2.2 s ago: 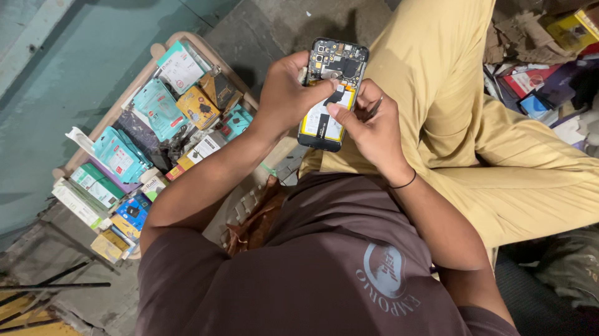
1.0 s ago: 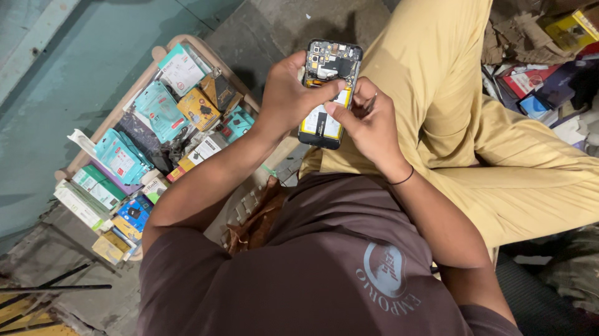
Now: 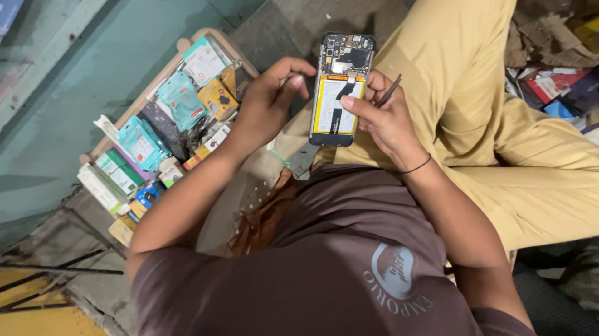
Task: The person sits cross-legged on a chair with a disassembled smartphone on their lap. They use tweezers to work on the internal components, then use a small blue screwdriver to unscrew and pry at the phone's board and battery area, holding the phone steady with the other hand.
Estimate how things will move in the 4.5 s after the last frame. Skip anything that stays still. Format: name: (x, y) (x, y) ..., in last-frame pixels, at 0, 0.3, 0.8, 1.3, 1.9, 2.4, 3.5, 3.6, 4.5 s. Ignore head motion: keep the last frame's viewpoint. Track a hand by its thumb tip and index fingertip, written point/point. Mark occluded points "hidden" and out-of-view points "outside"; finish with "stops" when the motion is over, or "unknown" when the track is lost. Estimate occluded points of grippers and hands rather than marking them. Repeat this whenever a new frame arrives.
opened smartphone: (342, 91) (339, 92) (338, 97) (333, 100) (329, 101) (328, 102) (328, 104) (328, 103) (327, 119)
metal tweezers: (388, 91) (385, 95) (384, 99) (379, 101) (374, 103) (372, 106) (375, 103) (376, 102) (442, 78)
left hand: (301, 78)/(310, 74) (315, 76)/(318, 77) (319, 78)/(315, 80) (317, 71)/(308, 74) (316, 69)/(307, 76) (314, 65)/(308, 76) (321, 66)/(316, 76) (326, 77)/(327, 74) (336, 90)/(343, 95)
right hand: (347, 100)/(349, 86) (343, 103)/(346, 89) (342, 107)/(345, 94) (337, 110)/(340, 99) (333, 112)/(339, 105) (333, 113)/(338, 105) (333, 114)/(342, 109) (335, 114)/(343, 108) (485, 49)/(442, 61)

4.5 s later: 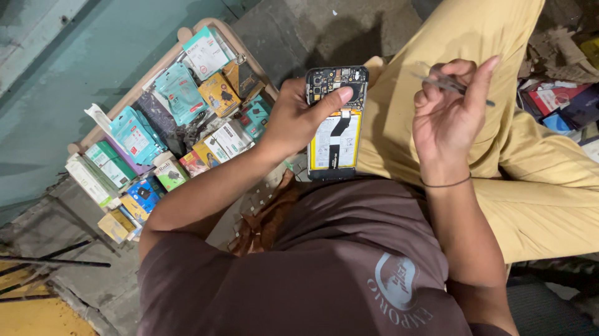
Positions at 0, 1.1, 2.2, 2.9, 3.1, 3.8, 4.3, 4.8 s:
opened smartphone: (335, 123) (340, 129) (345, 132) (342, 131) stops
metal tweezers: (453, 88) (424, 127) (429, 130) stops
left hand: (347, 94)/(352, 99) (351, 104)/(358, 103) (357, 108)/(366, 100) (354, 107)/(362, 100) stops
right hand: (499, 62)/(455, 70) (395, 118)/(416, 112) (403, 122)/(421, 117) (401, 116)/(418, 116) (402, 116)/(419, 115) (402, 120)/(418, 118) (402, 116)/(418, 112) (402, 115)/(417, 112)

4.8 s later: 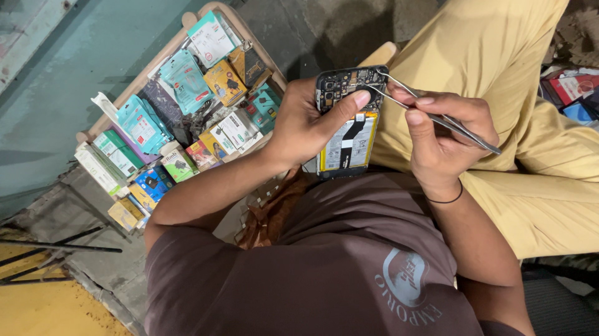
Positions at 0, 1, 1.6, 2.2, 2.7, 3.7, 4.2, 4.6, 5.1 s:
opened smartphone: (349, 122) (348, 122) (350, 122) (350, 123) (350, 124) (351, 164) (347, 175) (348, 147) (341, 120)
metal tweezers: (443, 119) (431, 133) (431, 132) (433, 132) (433, 132) (519, 104) (504, 107) (515, 135) (400, 139)
left hand: (363, 98)/(371, 93) (362, 98)/(372, 89) (364, 99)/(374, 90) (364, 100)/(371, 92) (365, 99)/(377, 94) (370, 144)/(371, 143) (363, 158)/(369, 152) (362, 122)/(368, 116) (354, 95)/(362, 82)
right hand: (414, 106)/(430, 103) (398, 114)/(415, 113) (398, 111)/(417, 111) (400, 113)/(419, 113) (401, 115)/(420, 115) (532, 100)/(517, 94) (496, 99)/(497, 93) (492, 135)/(505, 119) (366, 117)/(373, 105)

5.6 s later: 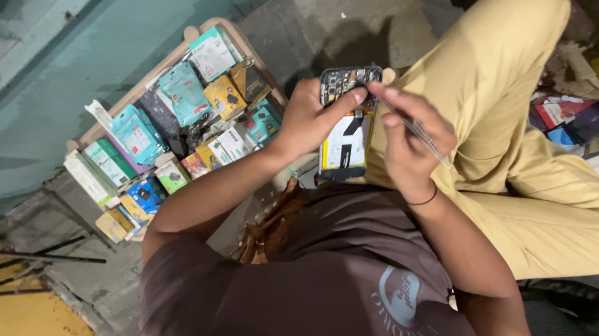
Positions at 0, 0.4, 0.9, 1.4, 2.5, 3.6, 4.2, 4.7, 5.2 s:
opened smartphone: (347, 123) (416, 76) (416, 80) (416, 81) (416, 81) (417, 78) (415, 75) (413, 75) (409, 78)
metal tweezers: (419, 132) (519, 62) (480, 76) (475, 75) (473, 74) (482, 68) (449, 139) (457, 146) (457, 146)
left hand: (359, 96)/(360, 102) (434, 45)/(439, 44) (430, 57)/(437, 50) (429, 59)/(435, 52) (430, 60)/(435, 52) (434, 55)/(437, 49) (435, 49)/(431, 52) (420, 35)/(421, 44) (392, 30)/(403, 26)
right hand: (388, 107)/(390, 92) (518, 59)/(503, 33) (470, 64)/(471, 56) (455, 61)/(464, 56) (456, 63)/(464, 59) (471, 64)/(478, 57) (449, 141)/(450, 137) (446, 140)/(451, 138) (440, 137)/(446, 136)

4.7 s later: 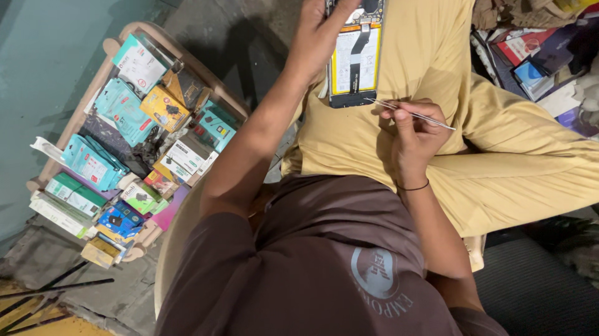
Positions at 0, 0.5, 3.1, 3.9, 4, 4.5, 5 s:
opened smartphone: (356, 46) (357, 47) (349, 52) (357, 34) stops
metal tweezers: (413, 114) (412, 114) hidden hidden hidden (409, 115) (399, 130)
small blue screwdriver: hidden hidden hidden (418, 83) (412, 85) (403, 88) (388, 99)
left hand: (353, 0)/(358, 9) outside outside/(337, 7) outside outside outside outside
right hand: (400, 109)/(405, 106) (393, 108)/(400, 106) outside (393, 88)/(458, 76) (392, 85)/(449, 80) (386, 87)/(435, 86) (382, 97)/(407, 106)

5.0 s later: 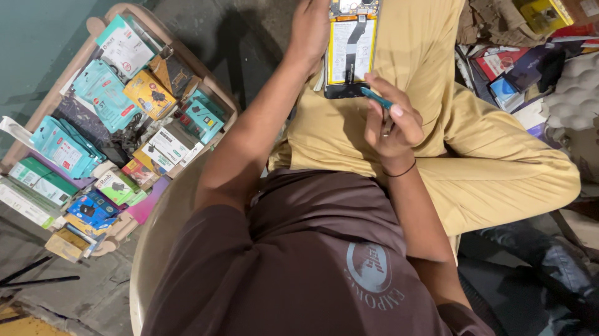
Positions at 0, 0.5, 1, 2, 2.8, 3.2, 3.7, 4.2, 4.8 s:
opened smartphone: (352, 36) (353, 34) (353, 33) (358, 32) (359, 30) (358, 31) (354, 32) (343, 35) (351, 6)
metal tweezers: (387, 129) (378, 126) (381, 125) (387, 124) (367, 130) (351, 131) (348, 128) (349, 130) (340, 107)
small blue screwdriver: (377, 98) (370, 95) (365, 93) (373, 93) (356, 95) (346, 96) (344, 92) (343, 96) (339, 73)
left hand: outside/(342, 2) outside/(344, 3) outside/(343, 2) outside/(350, 4) outside/(352, 1) outside outside outside outside
right hand: (371, 97)/(395, 105) (366, 91)/(384, 99) (361, 89)/(376, 97) (368, 94)/(396, 99) (353, 91)/(367, 99) (350, 95)/(347, 98) (352, 95)/(347, 95) (345, 96)/(350, 100) (349, 83)/(341, 82)

